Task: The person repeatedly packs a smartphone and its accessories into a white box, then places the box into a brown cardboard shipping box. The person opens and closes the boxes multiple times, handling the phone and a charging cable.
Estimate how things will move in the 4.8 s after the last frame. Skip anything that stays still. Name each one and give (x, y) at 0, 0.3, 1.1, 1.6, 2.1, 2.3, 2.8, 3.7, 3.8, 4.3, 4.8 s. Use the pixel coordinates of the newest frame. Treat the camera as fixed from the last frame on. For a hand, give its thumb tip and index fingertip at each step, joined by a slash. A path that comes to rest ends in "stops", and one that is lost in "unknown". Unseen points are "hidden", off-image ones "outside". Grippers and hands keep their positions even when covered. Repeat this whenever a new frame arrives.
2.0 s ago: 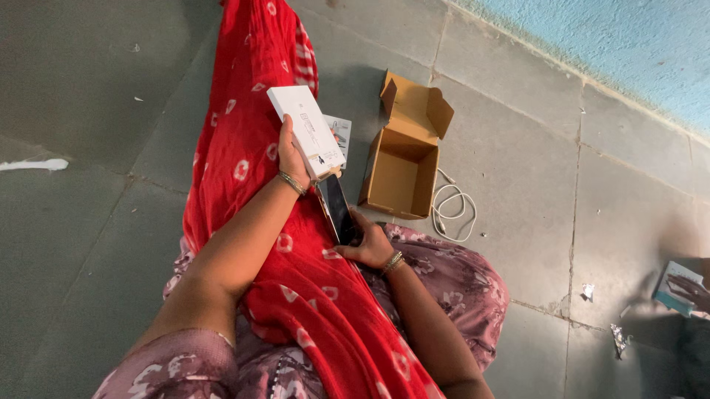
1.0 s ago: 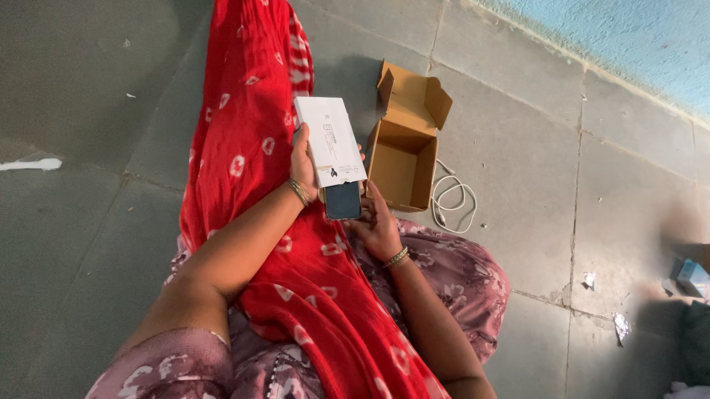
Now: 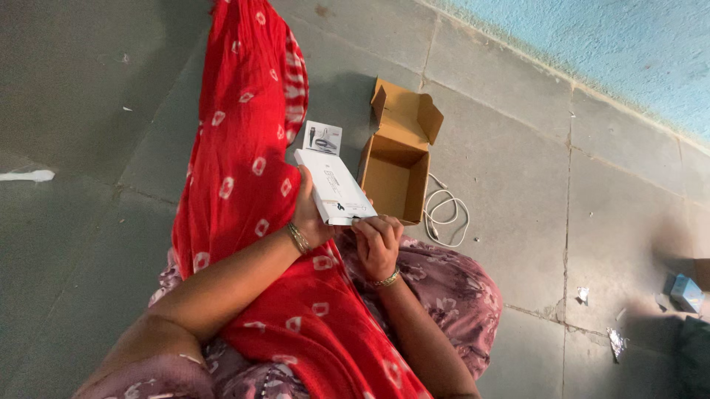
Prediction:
flat white phone box: (335, 187) (335, 184) (348, 179) (401, 172) (388, 182) (380, 191) (376, 192) (377, 191) stops
left hand: (294, 166)/(351, 173) (296, 166)/(353, 176) (317, 163)/(351, 169) (346, 180)/(350, 178) (316, 130)/(301, 119) (321, 156)/(295, 129) (320, 171)/(311, 150) (319, 169)/(304, 143) (318, 170)/(303, 142) (319, 175)/(305, 143) (321, 193)/(308, 134)
right hand: (354, 224)/(357, 221) (353, 226)/(359, 223) (367, 220)/(379, 191) (409, 200)/(419, 181) (399, 207)/(405, 189) (392, 213)/(403, 196) (389, 210)/(404, 189) (360, 201)/(387, 172) (353, 203)/(377, 174) (369, 203)/(381, 184) (359, 207)/(373, 190)

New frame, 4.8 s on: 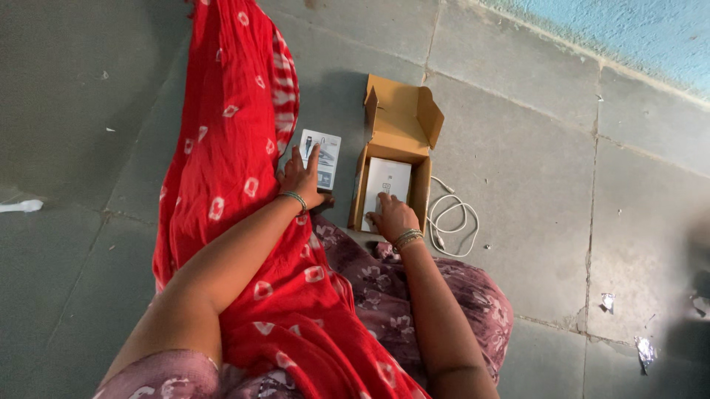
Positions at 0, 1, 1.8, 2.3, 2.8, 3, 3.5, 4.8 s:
flat white phone box: (385, 193) (362, 189) stops
small white box with cable picture: (319, 160) (360, 184) (400, 198) (403, 199) (401, 199) (400, 196) (397, 189) (377, 194)
left hand: (330, 202)/(315, 144) (375, 228)/(342, 165) (371, 290)/(364, 310) (372, 288)/(364, 308) (371, 286)/(364, 308) (371, 287)/(365, 308) (372, 287)/(366, 308) (378, 298)/(367, 305)
right hand: (369, 214)/(383, 196) (404, 189)/(391, 169) (452, 194)/(435, 163) (454, 193)/(434, 165) (453, 190)/(434, 163) (455, 188)/(436, 162) (439, 178)/(437, 160) (409, 181)/(404, 173)

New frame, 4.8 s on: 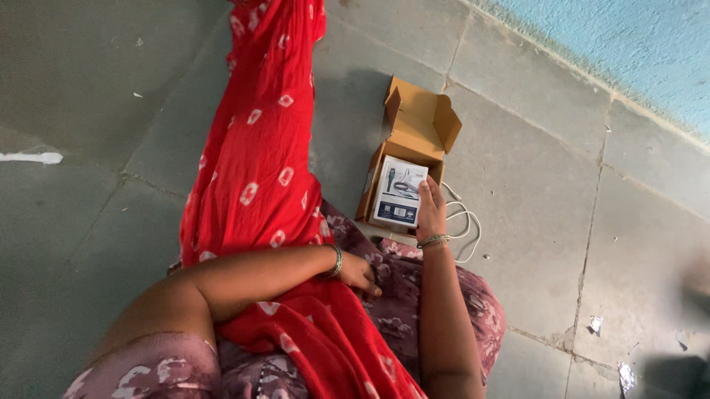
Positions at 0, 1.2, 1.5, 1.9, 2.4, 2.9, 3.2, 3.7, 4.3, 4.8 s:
brown cardboard box with hinged lid: (403, 181) (403, 181) (403, 181) (399, 189) (400, 190) (408, 193) (408, 193) (403, 197) (418, 191) (434, 185)
left hand: (379, 296)/(366, 302) (359, 173)/(346, 142) (373, 142)/(371, 126) (368, 144)/(376, 129) (367, 143)/(376, 136) (365, 143)/(374, 144) (365, 142)/(374, 145) (368, 150)/(365, 133) (366, 224)/(352, 184) (361, 207)/(363, 181)
right hand: (424, 183)/(419, 175) (430, 208)/(444, 200) (430, 205)/(436, 192) (423, 203)/(431, 189) (423, 203)/(431, 189) (417, 207)/(420, 199) (422, 212)/(424, 202) (437, 207)/(433, 195) (413, 241)/(425, 203) (410, 225)/(432, 195)

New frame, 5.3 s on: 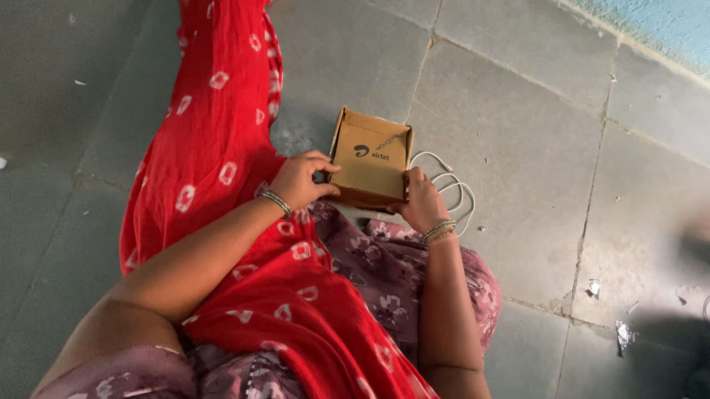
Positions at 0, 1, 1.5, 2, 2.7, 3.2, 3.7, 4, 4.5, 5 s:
brown cardboard box with hinged lid: (371, 160) (381, 155) (380, 154) (381, 153) (384, 154) (387, 154) (383, 157) stops
left hand: (337, 193)/(337, 168) (350, 187)/(346, 150) (342, 188)/(344, 152) (346, 199)/(346, 151) (355, 192)/(354, 134) (362, 185)/(362, 124) (374, 158)/(367, 93) (372, 152)/(362, 98) (363, 149)/(353, 98) (354, 174)/(348, 148)
right hand: (387, 206)/(407, 178) (397, 203)/(411, 173) (397, 203)/(409, 174) (398, 201)/(412, 170) (466, 174)/(451, 156) (417, 162)/(431, 143) (414, 154)/(446, 129) (417, 150)/(445, 126) (413, 151)/(428, 137) (417, 157)/(426, 153)

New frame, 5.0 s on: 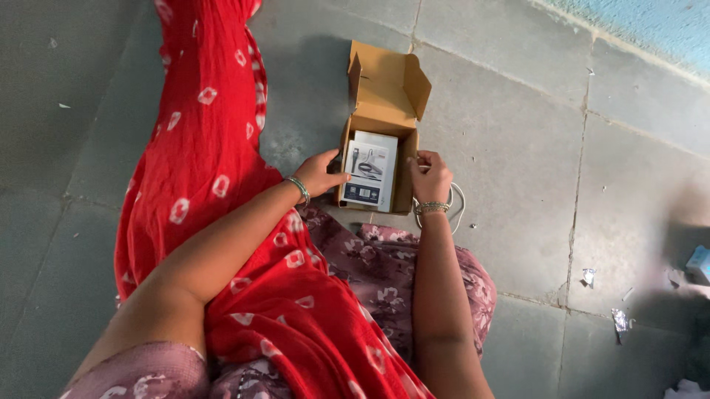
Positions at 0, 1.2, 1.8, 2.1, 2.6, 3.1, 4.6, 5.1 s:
flat white phone box: (389, 171) (389, 171) (362, 172) (363, 174) (366, 180) (375, 171) (349, 172) (275, 152)
small white box with cable picture: (365, 173) (371, 155) (280, 132) (296, 144) (291, 143) (291, 147) (286, 141) (286, 141)
left hand: (348, 177)/(341, 150) (315, 168)/(315, 166) (283, 143)/(267, 124) (292, 148)/(282, 128) (296, 147)/(277, 135) (301, 151)/(288, 141) (314, 147)/(341, 158) (227, 110)/(301, 106)
right hand: (410, 157)/(420, 154) (388, 163)/(398, 155) (379, 167)/(399, 157) (375, 170)/(386, 168) (385, 178)/(389, 173) (392, 173)/(395, 169) (378, 175)/(379, 164) (318, 203)/(327, 173)

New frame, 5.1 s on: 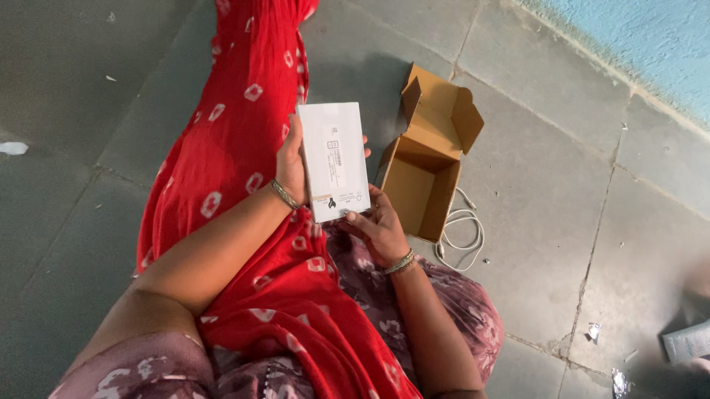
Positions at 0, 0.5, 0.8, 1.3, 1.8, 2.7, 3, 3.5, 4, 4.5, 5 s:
smartphone: hidden (342, 218) (339, 221) (426, 166) (428, 168) (339, 187) (344, 208) (341, 199) (340, 197) (339, 193) (338, 186)
flat white phone box: (334, 161) (337, 157) (335, 151) (316, 137) (325, 151) (357, 143) stops
white charging cable: (461, 233) (461, 233) (461, 233) (461, 233) (461, 233) (461, 233) (461, 233) (467, 230) (474, 243) (491, 237) (559, 245)
left hand: (286, 115)/(350, 119) (293, 116)/(357, 116) (289, 114)/(354, 111) (301, 100)/(312, 105) (324, 118)/(311, 117) (310, 142)/(355, 163) (320, 164)/(363, 193) (308, 158)/(359, 185) (308, 158)/(357, 184) (309, 158)/(353, 179) (316, 160)/(353, 171)
right hand: (351, 212)/(360, 185) (340, 230)/(344, 194) (339, 223)/(337, 206) (431, 191)/(424, 184) (429, 188)/(425, 182) (444, 196)/(440, 185) (448, 226)/(452, 221) (444, 235)/(460, 232) (444, 216)/(446, 217) (487, 203)/(490, 199) (422, 223)/(420, 210)

